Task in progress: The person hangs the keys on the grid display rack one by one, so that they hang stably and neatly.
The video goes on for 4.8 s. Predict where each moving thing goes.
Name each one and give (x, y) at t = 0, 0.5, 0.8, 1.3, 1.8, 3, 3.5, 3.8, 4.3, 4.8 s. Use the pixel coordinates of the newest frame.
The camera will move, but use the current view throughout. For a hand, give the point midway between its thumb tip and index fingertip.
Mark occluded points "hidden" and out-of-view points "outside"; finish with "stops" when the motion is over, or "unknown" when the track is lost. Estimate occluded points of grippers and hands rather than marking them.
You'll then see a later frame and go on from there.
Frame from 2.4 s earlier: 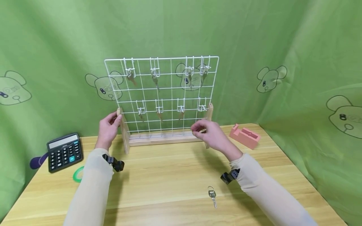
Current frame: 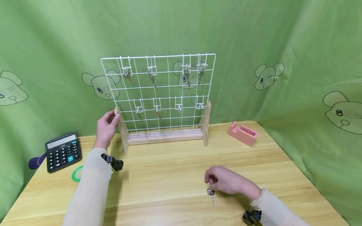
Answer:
silver key on a ring: (211, 193) (213, 195) (212, 190) (208, 181) (204, 170) (203, 142) (204, 134) (205, 129) (205, 120) hidden
right hand: (216, 184) (219, 183) (217, 179) (215, 173) (213, 164) (213, 136) (213, 127) (214, 122) (215, 113) unknown

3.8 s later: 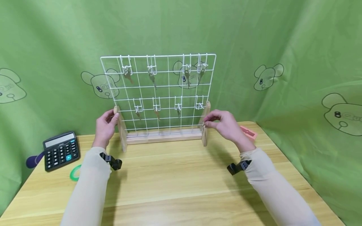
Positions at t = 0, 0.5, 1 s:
silver key on a ring: (204, 129) (205, 120) hidden
right hand: (213, 122) (214, 113) unknown

